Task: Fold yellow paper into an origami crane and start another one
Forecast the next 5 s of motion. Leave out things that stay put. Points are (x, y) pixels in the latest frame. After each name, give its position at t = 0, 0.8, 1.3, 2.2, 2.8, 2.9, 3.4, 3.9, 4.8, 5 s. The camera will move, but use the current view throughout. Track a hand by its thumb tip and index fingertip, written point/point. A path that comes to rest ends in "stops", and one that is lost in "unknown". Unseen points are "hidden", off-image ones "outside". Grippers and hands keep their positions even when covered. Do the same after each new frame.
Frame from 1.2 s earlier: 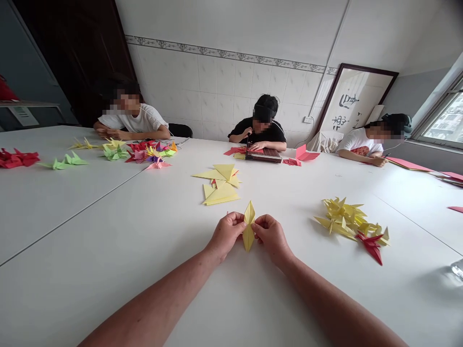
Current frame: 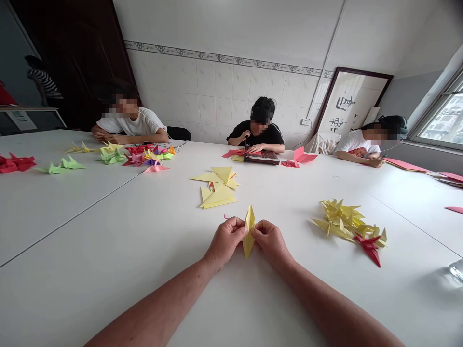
yellow origami crane in progress: (249, 231) (254, 222) (256, 222) (253, 229) (255, 227) (257, 227) (258, 228) (258, 228) (251, 240) (247, 242)

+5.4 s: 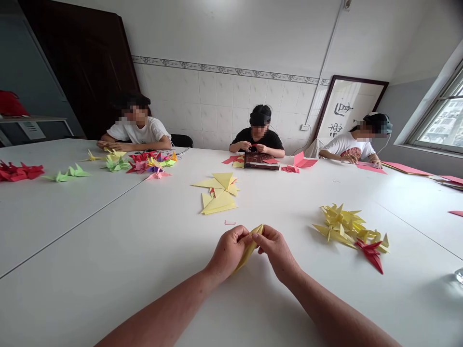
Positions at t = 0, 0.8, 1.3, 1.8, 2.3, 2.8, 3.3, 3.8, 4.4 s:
yellow origami crane in progress: (250, 248) (252, 248) (250, 250) (257, 244) (254, 245) (252, 243) (260, 237) stops
left hand: (253, 234)/(247, 246) (260, 240)/(245, 251) (261, 239)/(248, 251) (263, 248)/(261, 251) (265, 248)/(265, 253) (262, 244)/(261, 251) (258, 234)/(251, 252) (263, 248)/(260, 255) (263, 249)/(265, 254)
right hand: (251, 233)/(255, 242) (255, 232)/(259, 244) (257, 229)/(255, 240) (261, 226)/(265, 237) (255, 234)/(259, 243) (257, 229)/(262, 242) (256, 230)/(260, 240) (260, 227)/(264, 237) (261, 226)/(265, 238)

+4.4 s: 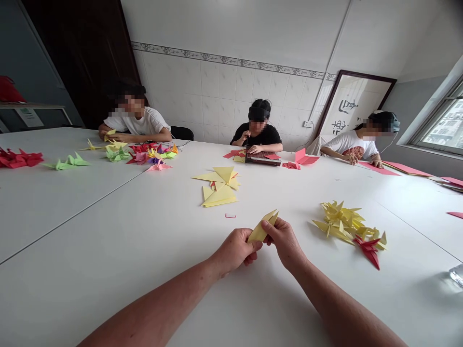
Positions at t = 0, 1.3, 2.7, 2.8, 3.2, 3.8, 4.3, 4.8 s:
yellow origami crane in progress: (262, 229) (257, 237) (258, 240) (257, 241) (256, 239) (257, 238) (254, 235) (253, 240)
left hand: (263, 242)/(265, 248) (259, 239)/(252, 246) (257, 237)/(258, 231) (257, 237)/(257, 229) (253, 230)/(256, 226) (246, 238)/(259, 229) (249, 233)/(256, 228) (249, 233)/(253, 242)
right hand: (262, 220)/(265, 232) (262, 220)/(264, 233) (260, 222)/(264, 232) (260, 222)/(263, 232) (258, 221)/(262, 231) (256, 220)/(261, 230) (253, 220)/(257, 228) (256, 227)/(257, 222)

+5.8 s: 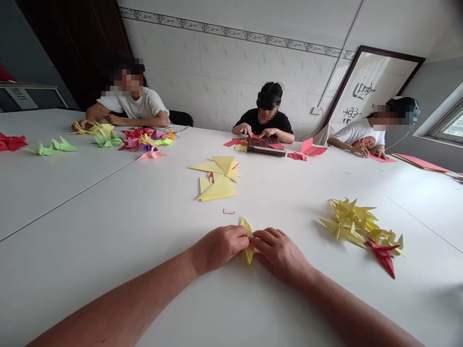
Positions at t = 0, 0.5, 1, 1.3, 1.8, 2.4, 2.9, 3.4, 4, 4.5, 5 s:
yellow origami crane in progress: (248, 242) (250, 246) (249, 248) (250, 248) (250, 247) (248, 245) (250, 246) (249, 246) (246, 244) (246, 224) (255, 230)
left hand: (239, 242)/(239, 254) (241, 240)/(237, 251) (242, 237)/(235, 244) (241, 240)/(235, 239) (240, 240)/(236, 239) (246, 235)/(252, 242) (244, 255)/(252, 251) (243, 244)/(249, 247) (237, 232)/(241, 237) (243, 217)/(248, 217) (251, 224)/(253, 229)
right hand: (257, 251)/(249, 246) (263, 245)/(262, 255) (264, 244)/(268, 250) (264, 243)/(270, 248) (264, 241)/(268, 246) (261, 237)/(257, 240) (259, 245)/(252, 239) (251, 241)/(253, 218) (259, 233)/(257, 223) (270, 221)/(269, 210) (256, 238)/(253, 234)

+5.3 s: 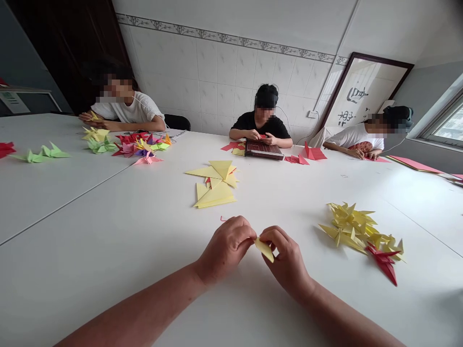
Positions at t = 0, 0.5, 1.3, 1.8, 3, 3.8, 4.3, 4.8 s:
yellow origami crane in progress: (263, 248) (254, 256) (250, 240) (250, 239) (250, 238) (248, 239) (253, 239) (257, 220)
left hand: (248, 237)/(255, 243) (247, 252)/(241, 262) (243, 248)/(232, 255) (242, 248)/(235, 254) (241, 245)/(242, 242) (242, 262)/(249, 243) (248, 245)/(255, 240) (254, 223)/(255, 209)
right hand: (266, 244)/(262, 247) (264, 256)/(262, 269) (261, 250)/(264, 258) (261, 246)/(266, 256) (261, 248)/(261, 246) (260, 259)/(255, 251) (265, 255)/(255, 254) (266, 239)/(264, 220)

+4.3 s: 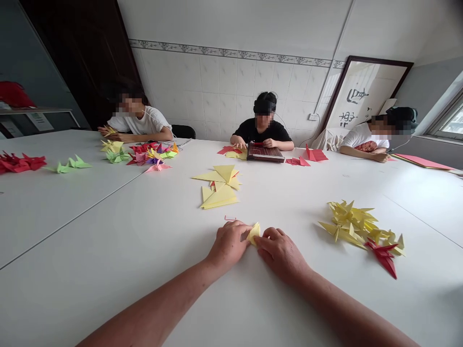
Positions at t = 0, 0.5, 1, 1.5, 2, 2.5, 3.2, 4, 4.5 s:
yellow origami crane in progress: (254, 234) (257, 216) (247, 204) (250, 206) (252, 210) (255, 215) (254, 215) (247, 210) (251, 212)
left hand: (249, 240)/(256, 235) (254, 219)/(255, 207) (246, 205)/(247, 207) (251, 207)/(253, 209) (251, 212)/(249, 207) (249, 215)/(254, 213) (248, 215)/(252, 217) (246, 219)/(247, 217) (253, 211)/(252, 216)
right hand: (265, 249)/(256, 248) (265, 233)/(264, 217) (249, 211)/(253, 211) (252, 211)/(255, 214) (253, 211)/(254, 215) (252, 214)/(253, 217) (249, 217)/(251, 215) (246, 219)/(247, 223) (253, 216)/(254, 220)

